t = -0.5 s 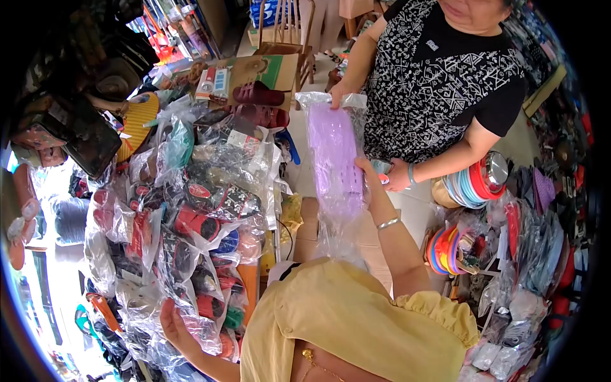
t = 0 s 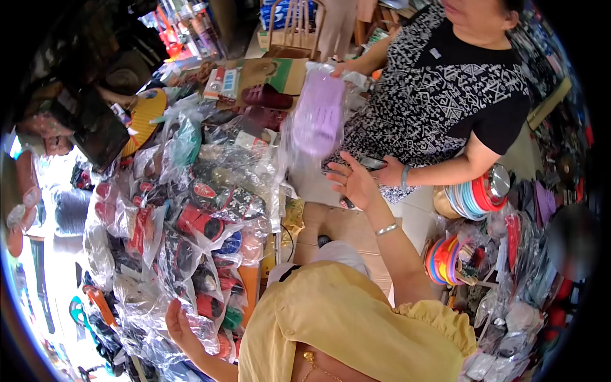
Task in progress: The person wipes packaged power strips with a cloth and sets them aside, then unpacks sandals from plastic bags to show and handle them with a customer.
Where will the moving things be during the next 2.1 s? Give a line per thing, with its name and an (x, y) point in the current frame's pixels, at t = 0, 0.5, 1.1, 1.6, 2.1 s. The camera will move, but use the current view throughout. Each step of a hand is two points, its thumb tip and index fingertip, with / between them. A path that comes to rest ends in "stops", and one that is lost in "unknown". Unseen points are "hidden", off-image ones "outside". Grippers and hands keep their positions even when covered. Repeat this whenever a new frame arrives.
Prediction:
left hand: (180, 314)/(174, 304) (187, 315)/(177, 305) (182, 355)/(173, 349) (121, 268)/(117, 262) (137, 239)/(119, 236)
right hand: (353, 162)/(342, 155) (281, 208)/(271, 197) (142, 231)/(150, 211) (152, 229)/(152, 213) (244, 255)/(242, 243)

